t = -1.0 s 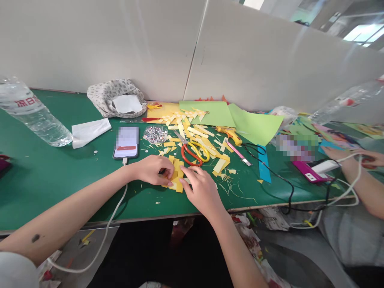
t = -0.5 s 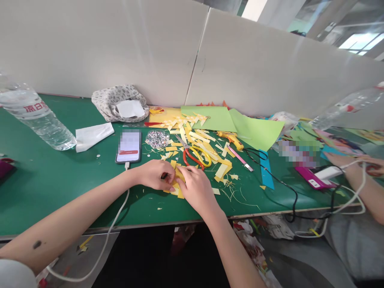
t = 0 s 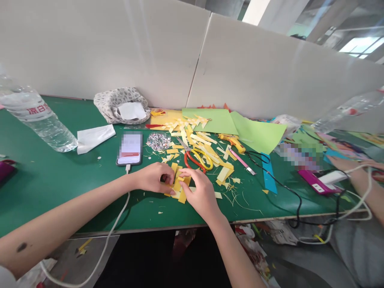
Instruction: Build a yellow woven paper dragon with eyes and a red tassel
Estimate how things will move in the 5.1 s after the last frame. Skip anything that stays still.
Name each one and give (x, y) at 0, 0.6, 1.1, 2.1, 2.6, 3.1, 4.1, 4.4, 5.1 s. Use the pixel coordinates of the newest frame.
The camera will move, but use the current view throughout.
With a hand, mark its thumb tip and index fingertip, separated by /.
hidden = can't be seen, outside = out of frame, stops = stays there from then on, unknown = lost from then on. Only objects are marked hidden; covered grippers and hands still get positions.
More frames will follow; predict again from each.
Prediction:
long pale yellow paper strip: (217, 194) (202, 192) (200, 197) (180, 189) (183, 189) (182, 192) stops
left hand: (175, 195)/(171, 186) (170, 191)/(177, 190) (172, 191)/(176, 194) (173, 190)/(174, 192) (174, 188)/(177, 180) (175, 188)/(171, 185) (177, 194)/(173, 184) (174, 188)/(175, 185) (174, 196)/(181, 197)
right hand: (184, 180)/(180, 172) (203, 190)/(210, 188) (196, 193)/(209, 204) (186, 182)/(179, 170) (193, 190)/(188, 179) (182, 203)/(184, 199) (201, 174)/(199, 169) (219, 165)/(213, 157) (217, 163)/(219, 162)

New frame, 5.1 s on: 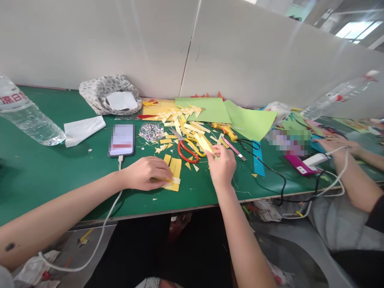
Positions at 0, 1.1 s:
pale yellow paper strip: (205, 145) (194, 163)
right hand: (209, 150)/(211, 149) (189, 172)/(185, 169)

